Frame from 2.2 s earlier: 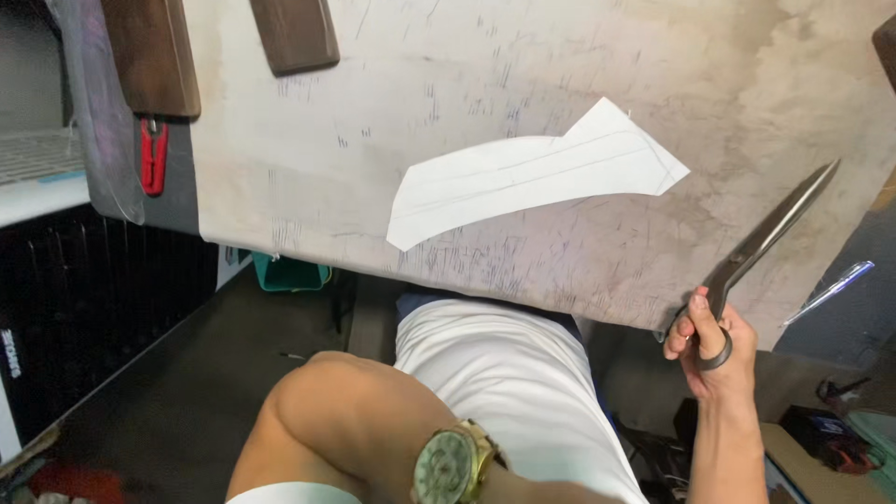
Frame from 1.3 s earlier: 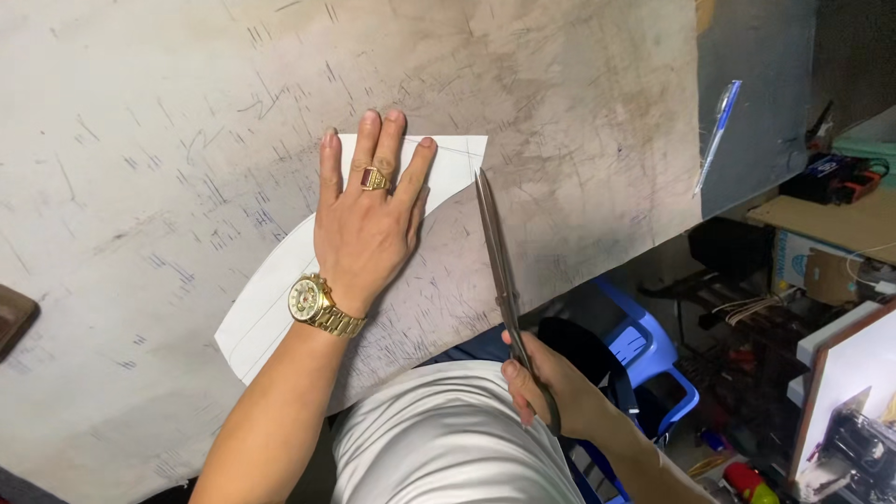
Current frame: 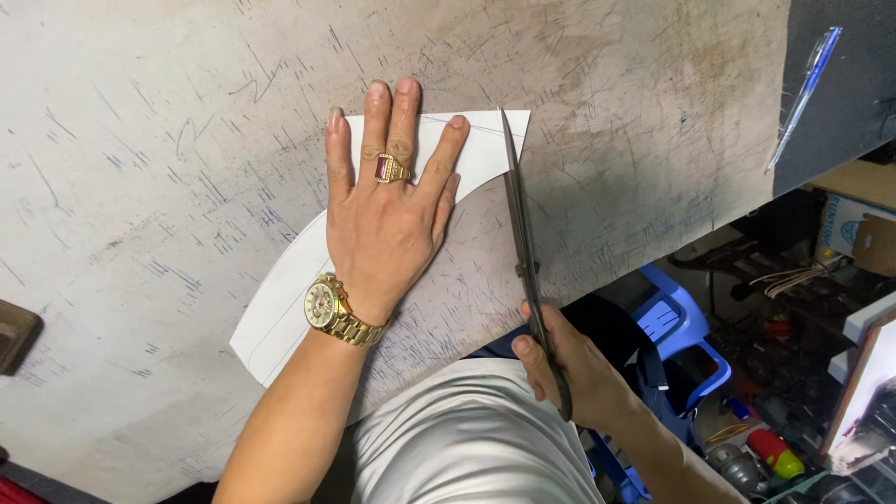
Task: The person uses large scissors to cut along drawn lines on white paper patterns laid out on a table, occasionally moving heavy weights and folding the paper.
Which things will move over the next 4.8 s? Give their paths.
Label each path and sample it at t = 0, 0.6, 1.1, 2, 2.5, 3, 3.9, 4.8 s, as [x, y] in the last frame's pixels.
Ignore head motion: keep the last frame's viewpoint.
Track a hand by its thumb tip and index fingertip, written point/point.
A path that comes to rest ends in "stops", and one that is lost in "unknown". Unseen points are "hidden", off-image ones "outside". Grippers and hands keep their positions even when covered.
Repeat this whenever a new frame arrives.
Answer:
large metal scissors: [528, 267] [525, 268] [524, 269] [522, 268] [659, 263] [672, 219] [619, 274] [614, 273]
white paper pattern piece: [357, 217] [357, 214] [358, 214] [358, 212] [340, 235] [339, 233] [357, 223] [360, 229]
left hand: [450, 167]/[463, 116] [450, 167]/[462, 117] [451, 167]/[464, 118] [453, 167]/[464, 117] [533, 190]/[544, 139] [455, 238]/[431, 208] [466, 224]/[449, 196] [467, 227]/[449, 197]
right hand: [519, 339]/[516, 322] [514, 338]/[512, 317] [513, 339]/[513, 322] [507, 337]/[510, 333] [632, 355]/[612, 323] [701, 290]/[676, 263] [635, 339]/[628, 323] [628, 337]/[620, 323]

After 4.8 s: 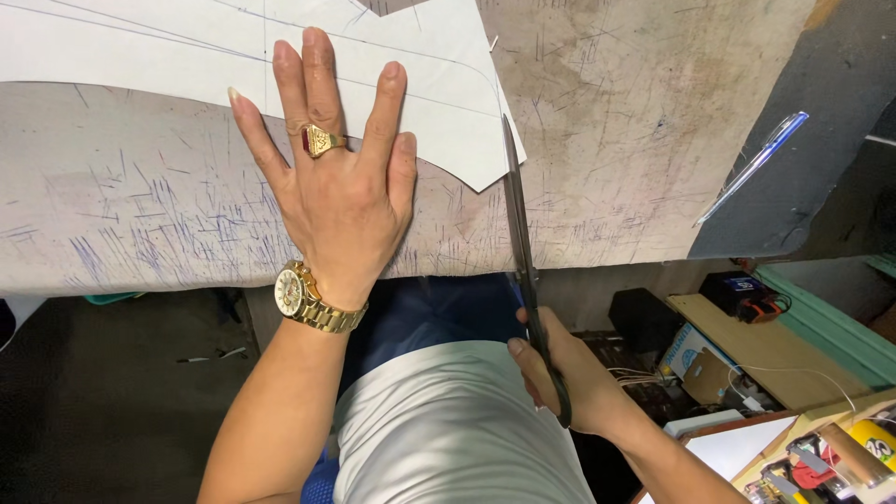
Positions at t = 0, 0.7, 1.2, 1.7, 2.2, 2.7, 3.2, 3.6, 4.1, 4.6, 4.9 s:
large metal scissors: [525, 274] [524, 276] [524, 276] [524, 261] [524, 260] [522, 260] [519, 258] [518, 252] [521, 251] [526, 251] [532, 248]
right hand: [513, 342]/[509, 329] [515, 342]/[509, 331] [517, 341]/[509, 332] [510, 333]/[511, 326] [514, 331]/[511, 324] [514, 331]/[513, 328] [512, 329]/[510, 320] [508, 324]/[505, 310] [511, 321]/[512, 313] [523, 323]/[520, 318] [531, 322]/[527, 314]

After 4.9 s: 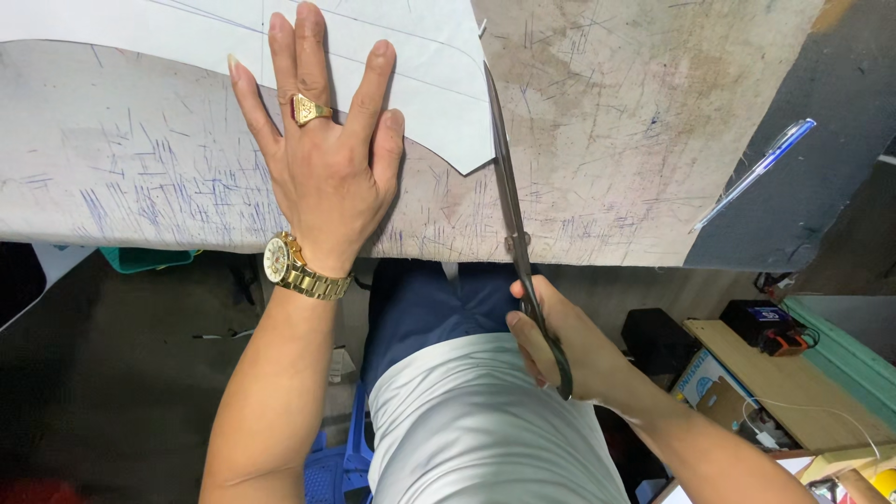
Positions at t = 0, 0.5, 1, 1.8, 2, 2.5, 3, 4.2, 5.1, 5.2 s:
large metal scissors: [518, 242] [527, 241] [536, 236] [548, 235] [535, 208] [539, 181] [555, 172] [594, 145] [628, 109] [631, 105]
white paper pattern piece: [262, 27] [262, 22] [263, 20] [269, 34] [260, 36] [269, 27] [279, 33] [288, 32] [273, 21] [273, 22]
left hand: [395, 106]/[393, 43] [392, 104]/[391, 42] [393, 103]/[393, 40] [404, 114]/[389, 68] [427, 132]/[400, 80] [422, 127]/[395, 77] [421, 127]/[397, 75] [425, 123]/[402, 73] stops
right hand: [510, 315]/[509, 308] [522, 314]/[522, 311] [537, 312]/[536, 310] [548, 305]/[550, 302] [539, 283]/[538, 274] [544, 261]/[547, 249] [572, 254]/[569, 245] [637, 223]/[639, 220] [702, 177]/[688, 176] [705, 172]/[697, 173]

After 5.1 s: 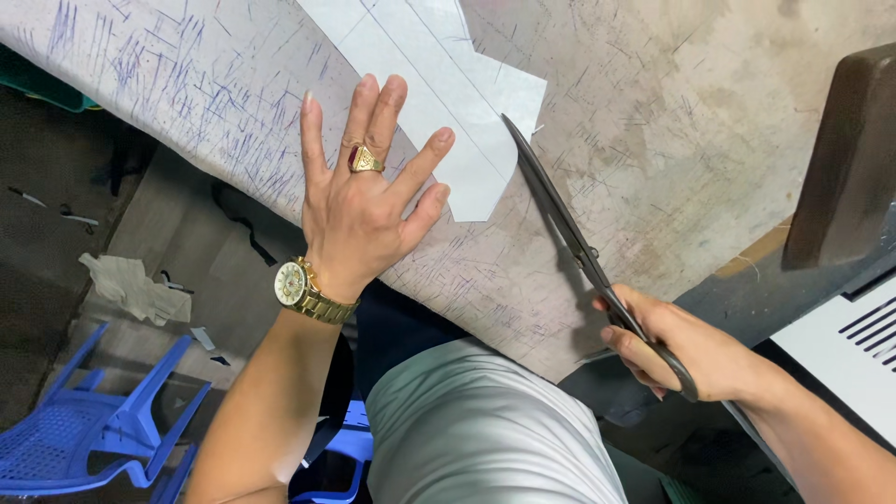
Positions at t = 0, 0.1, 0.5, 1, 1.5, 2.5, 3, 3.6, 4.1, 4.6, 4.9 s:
large metal scissors: [585, 256] [589, 255] [573, 257] [521, 256] [522, 245] [536, 242] [527, 225] [519, 214] [515, 216] [499, 186] [499, 186]
white paper pattern piece: [381, 17] [380, 17] [375, 15] [375, 68] [376, 78] [358, 47] [355, 14] [348, 18] outside stops
left hand: [444, 177]/[454, 129] [444, 178]/[455, 130] [420, 182]/[442, 139] [404, 179]/[400, 141] [404, 182]/[397, 141] [397, 179]/[393, 144] [384, 146]/[340, 68] [382, 145]/[337, 68] [350, 104]/[300, 22] [339, 82]/outside [340, 83]/outside
right hand: [607, 336]/[597, 328] [611, 333]/[604, 330] [589, 338]/[584, 333] [522, 328]/[531, 326] [523, 320]/[532, 317] [553, 320]/[555, 316] [537, 304]/[560, 308] [524, 293]/[540, 293] [522, 298]/[547, 299] [500, 268]/[520, 272] [501, 270]/[510, 268]

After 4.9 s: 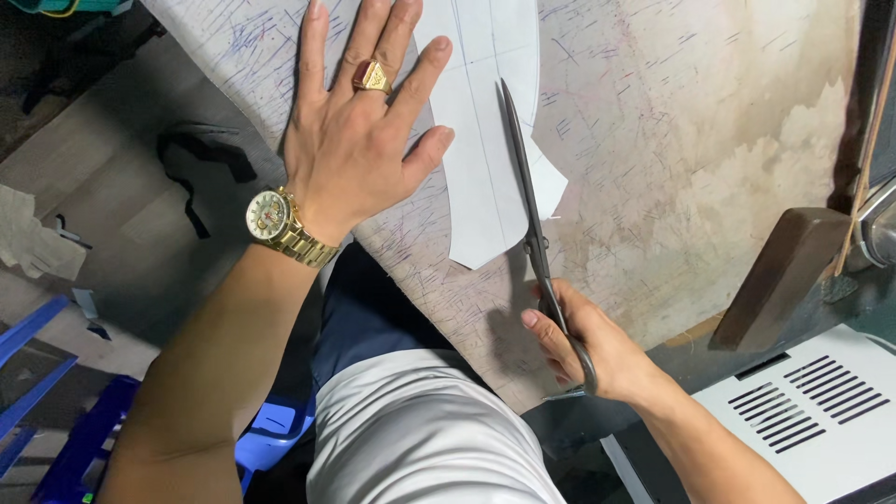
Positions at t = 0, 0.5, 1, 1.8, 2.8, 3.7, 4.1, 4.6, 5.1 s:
large metal scissors: [536, 242] [536, 232] [531, 217] [528, 220] [516, 167] [508, 115] [507, 111] [501, 58] [503, 63]
white paper pattern piece: [480, 62] [480, 60] [471, 61] [471, 51] [463, 46] [460, 38] [461, 41] [455, 32] [458, 22]
left hand: [449, 126]/[447, 46] [446, 118]/[447, 44] [445, 119]/[445, 41] [430, 50]/outside outside outside outside [416, 3]/outside outside
right hand: [526, 315]/[527, 314] [523, 308]/[534, 313] [510, 290]/[516, 289] [506, 294]/[520, 303] [484, 249]/[507, 264] [473, 201]/[486, 216] [473, 198]/[485, 211] [462, 148]/[482, 173] [469, 156]/[488, 178]

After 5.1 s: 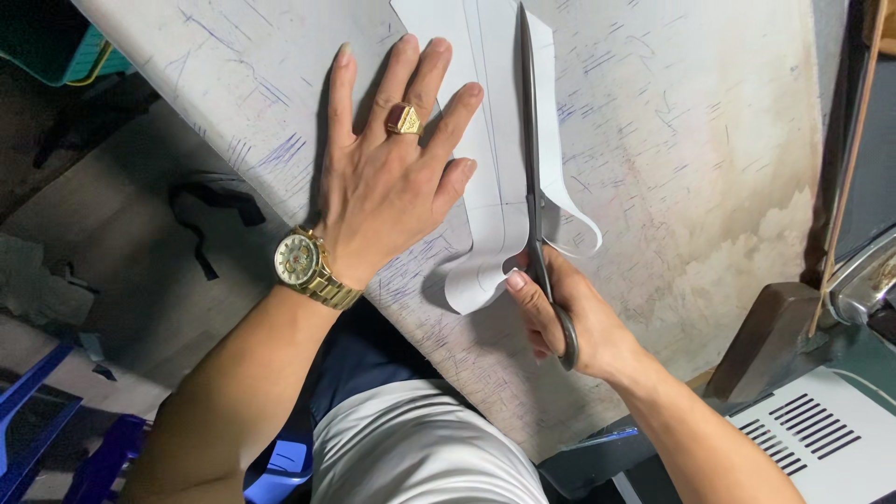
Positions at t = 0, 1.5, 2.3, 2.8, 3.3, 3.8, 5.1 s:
large metal scissors: [535, 199] [545, 178] [566, 172] [577, 168] [590, 162] [605, 155] [677, 241]
white paper pattern piece: [504, 185] [496, 169] [498, 167] [498, 163] [502, 164] [500, 166] [495, 184]
left hand: [470, 159]/[477, 89] [460, 99]/[478, 26] [460, 99]/[480, 29] [461, 102]/[481, 31] [459, 99]/[482, 35] [457, 104]/[482, 40] [498, 83]/[532, 45]
right hand: [510, 278]/[522, 288] [529, 257]/[536, 262] [565, 255]/[573, 257] [587, 253]/[586, 241] [612, 244]/[618, 237] [638, 234]/[650, 230] [669, 316]/[665, 309]

